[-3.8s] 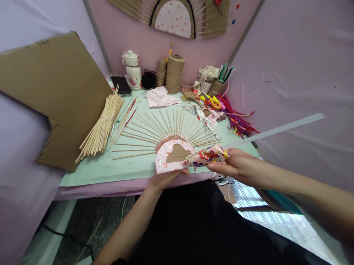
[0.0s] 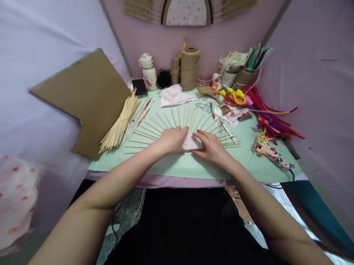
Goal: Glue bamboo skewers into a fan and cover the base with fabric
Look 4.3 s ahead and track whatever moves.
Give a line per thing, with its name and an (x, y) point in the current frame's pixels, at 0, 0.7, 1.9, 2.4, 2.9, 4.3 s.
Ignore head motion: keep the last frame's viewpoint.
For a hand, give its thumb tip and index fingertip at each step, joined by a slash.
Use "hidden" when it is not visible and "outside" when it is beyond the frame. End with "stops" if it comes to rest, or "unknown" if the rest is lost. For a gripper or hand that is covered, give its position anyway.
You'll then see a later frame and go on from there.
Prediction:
pink fabric-covered cardboard semicircle: (189, 141) (186, 139) (190, 142) (190, 142) (188, 141) (173, 132)
left hand: (154, 149)/(154, 128) (152, 149)/(155, 128) (149, 149)/(156, 128) (150, 148)/(154, 133) (147, 148)/(151, 127) (138, 154)/(138, 130)
right hand: (162, 148)/(159, 133) (159, 147)/(157, 134) (168, 147)/(164, 138) (166, 146)/(164, 140) (166, 148)/(165, 140) (164, 148)/(166, 136)

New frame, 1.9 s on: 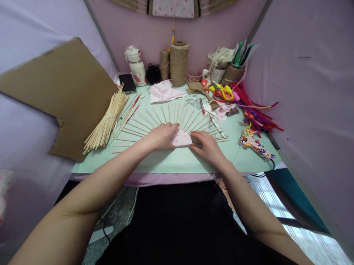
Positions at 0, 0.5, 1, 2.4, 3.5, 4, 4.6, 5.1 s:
pink fabric-covered cardboard semicircle: (179, 138) (179, 138) (177, 136) (162, 128) (161, 129) (161, 129) (152, 129) (156, 129)
left hand: (140, 146)/(146, 124) (141, 145)/(144, 130) (137, 146)/(141, 124) (128, 152)/(128, 128) (132, 147)/(131, 134) (132, 147)/(131, 134) (114, 149)/(120, 142) (115, 147)/(125, 143)
right hand: (158, 144)/(154, 135) (156, 143)/(154, 137) (156, 144)/(155, 136) (154, 145)/(156, 132) (148, 143)/(145, 130) (147, 144)/(144, 131) (138, 154)/(130, 139) (136, 160)/(130, 142)

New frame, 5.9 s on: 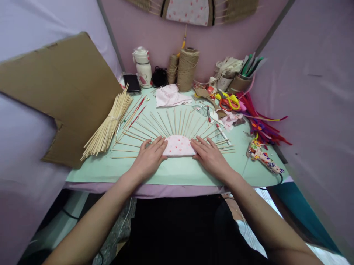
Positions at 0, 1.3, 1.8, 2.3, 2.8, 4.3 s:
pink fabric-covered cardboard semicircle: (179, 146) (181, 148) (183, 148) (184, 147) (179, 145) (193, 119)
bamboo skewer fan: (176, 131) (176, 131) (176, 131) (176, 131) (176, 131) (188, 100)
left hand: (132, 153)/(135, 141) (148, 175)/(144, 139) (149, 174)/(144, 139) (148, 174)/(144, 138) (136, 169)/(135, 161) (133, 115)/(136, 107)
right hand: (161, 153)/(157, 142) (144, 176)/(143, 140) (145, 177)/(143, 140) (146, 176)/(142, 139) (147, 155)/(144, 133) (167, 112)/(165, 115)

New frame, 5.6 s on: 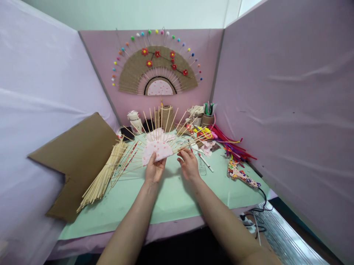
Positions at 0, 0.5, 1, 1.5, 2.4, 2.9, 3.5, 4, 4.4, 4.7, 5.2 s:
bamboo skewer fan: (157, 138) (158, 138) (159, 138) (158, 137) (157, 136) (157, 136) (157, 136) (154, 135) (151, 133) (153, 135) (154, 136)
right hand: (148, 149)/(148, 149) (148, 150)/(150, 151) (149, 150)/(152, 152) (147, 151)/(148, 151) (145, 153)/(149, 153) (145, 152)/(147, 153) (143, 153)/(146, 153) (148, 151)/(152, 152) (166, 144)/(168, 147) (177, 132)/(178, 134) (175, 133)/(175, 136)

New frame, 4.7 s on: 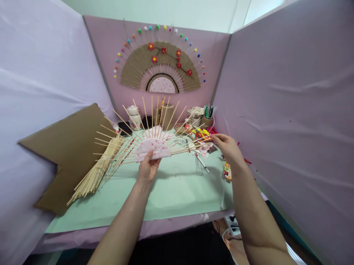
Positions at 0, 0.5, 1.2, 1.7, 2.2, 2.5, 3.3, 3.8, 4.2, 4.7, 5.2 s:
single bamboo skewer: (191, 143) (191, 144) (192, 146) (205, 142) (206, 142) (187, 154) (193, 155) (193, 153) (186, 157) (182, 157) (183, 161)
left hand: (118, 149)/(115, 144) (118, 149)/(115, 144) (118, 150)/(116, 145) (116, 149)/(113, 144) (116, 149)/(113, 145) (117, 149)/(114, 142) (121, 149)/(118, 144) (117, 149)/(114, 143) (118, 149)/(115, 145) (122, 150)/(119, 147) (125, 150)/(123, 148)
right hand: (177, 133)/(177, 135) (175, 134)/(174, 137) (175, 139)/(175, 140) (190, 135)/(191, 137) (189, 141)/(193, 143) (160, 151)/(164, 152) (176, 141)/(178, 147) (188, 138)/(186, 145) (163, 149)/(165, 152) (147, 152)/(146, 154) (147, 156)/(146, 158)

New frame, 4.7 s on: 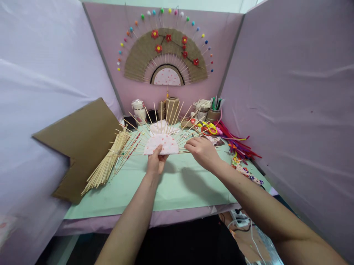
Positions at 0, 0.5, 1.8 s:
right hand: (154, 145)/(152, 147) (154, 149)/(153, 152) (142, 151)/(142, 153)

